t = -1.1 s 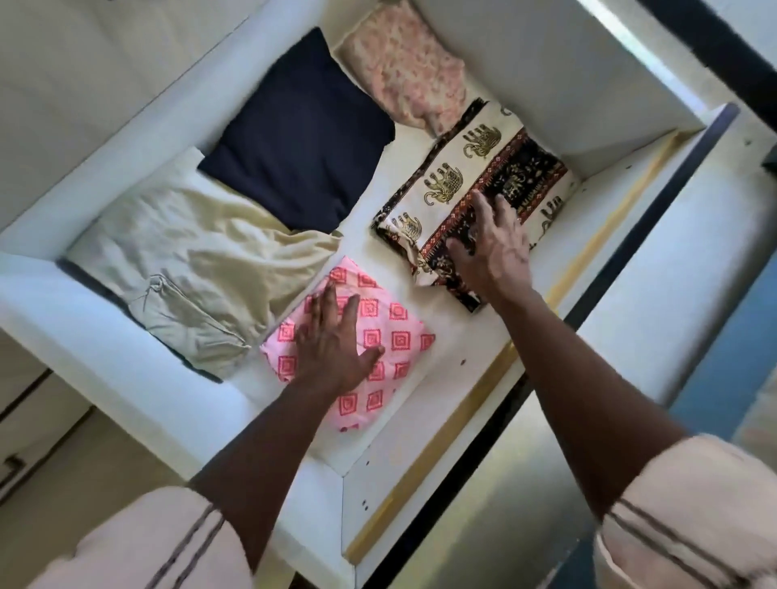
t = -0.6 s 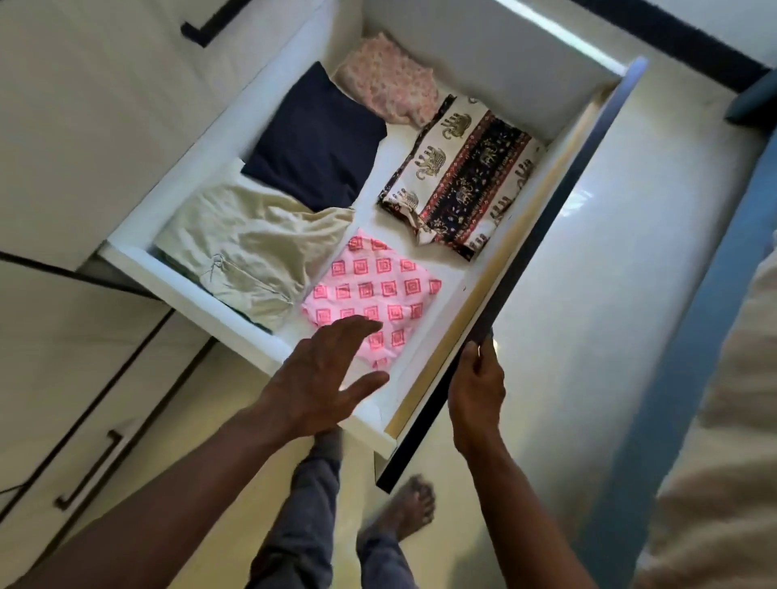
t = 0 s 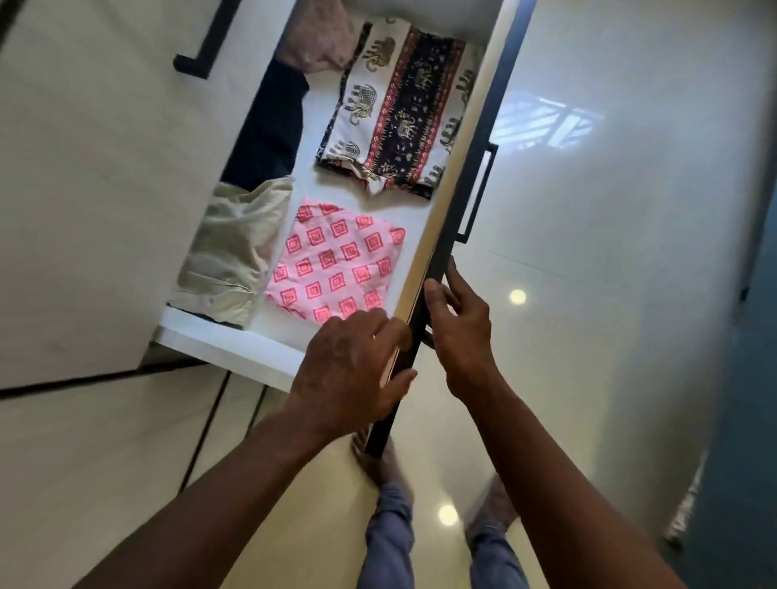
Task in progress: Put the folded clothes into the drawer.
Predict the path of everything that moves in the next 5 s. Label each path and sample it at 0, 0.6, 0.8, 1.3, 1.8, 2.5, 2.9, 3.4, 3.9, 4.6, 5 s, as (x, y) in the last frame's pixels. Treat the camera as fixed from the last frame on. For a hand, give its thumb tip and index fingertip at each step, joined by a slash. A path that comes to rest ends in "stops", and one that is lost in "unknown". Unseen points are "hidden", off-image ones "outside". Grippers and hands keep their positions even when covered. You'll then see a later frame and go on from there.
white drawer with black handle: (352, 194) (287, 134) stops
white drawer with black handle: hidden (293, 178) (293, 178) (328, 188) (338, 198) (366, 223) (390, 230) (434, 212) stops
left hand: (417, 378)/(402, 340) (254, 293)/(229, 267) (295, 313)/(279, 279) (301, 246)/(305, 223) (323, 247)/(337, 213) (423, 323)/(419, 292) (508, 367)/(506, 355) (594, 400)/(597, 367) outside outside outside
right hand: (431, 281)/(448, 253) (238, 195)/(235, 207) (287, 239)/(278, 255) (324, 185)/(319, 198) (338, 184)/(336, 208) (420, 293)/(436, 318) (509, 330)/(524, 349) (619, 384)/(625, 370) outside outside outside

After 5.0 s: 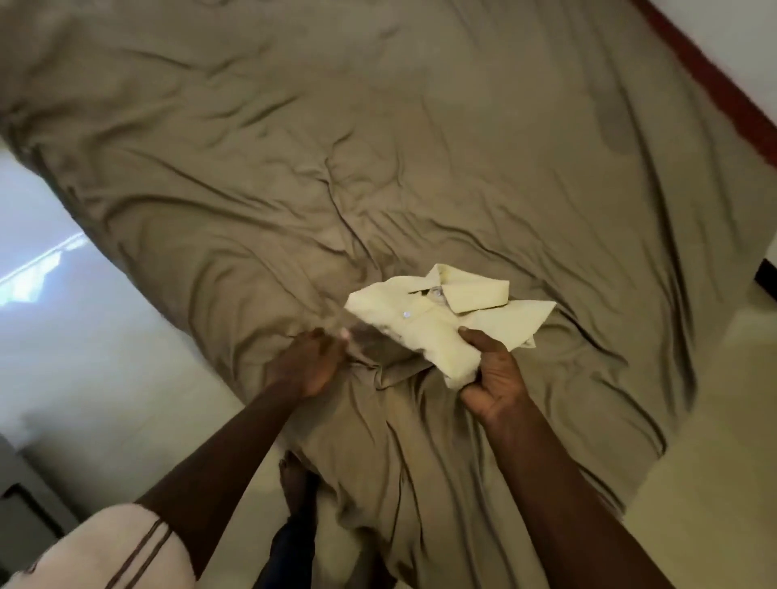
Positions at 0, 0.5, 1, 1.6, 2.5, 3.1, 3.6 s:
white drawer with black handle: (24, 510) (24, 510) (24, 510) (24, 510) (24, 510) (24, 510) outside
folded cream collared shirt: (447, 318) outside hidden hidden outside outside outside
left hand: (348, 333)/(338, 347) outside unknown
right hand: (452, 338)/(446, 329) outside/(279, 479) unknown

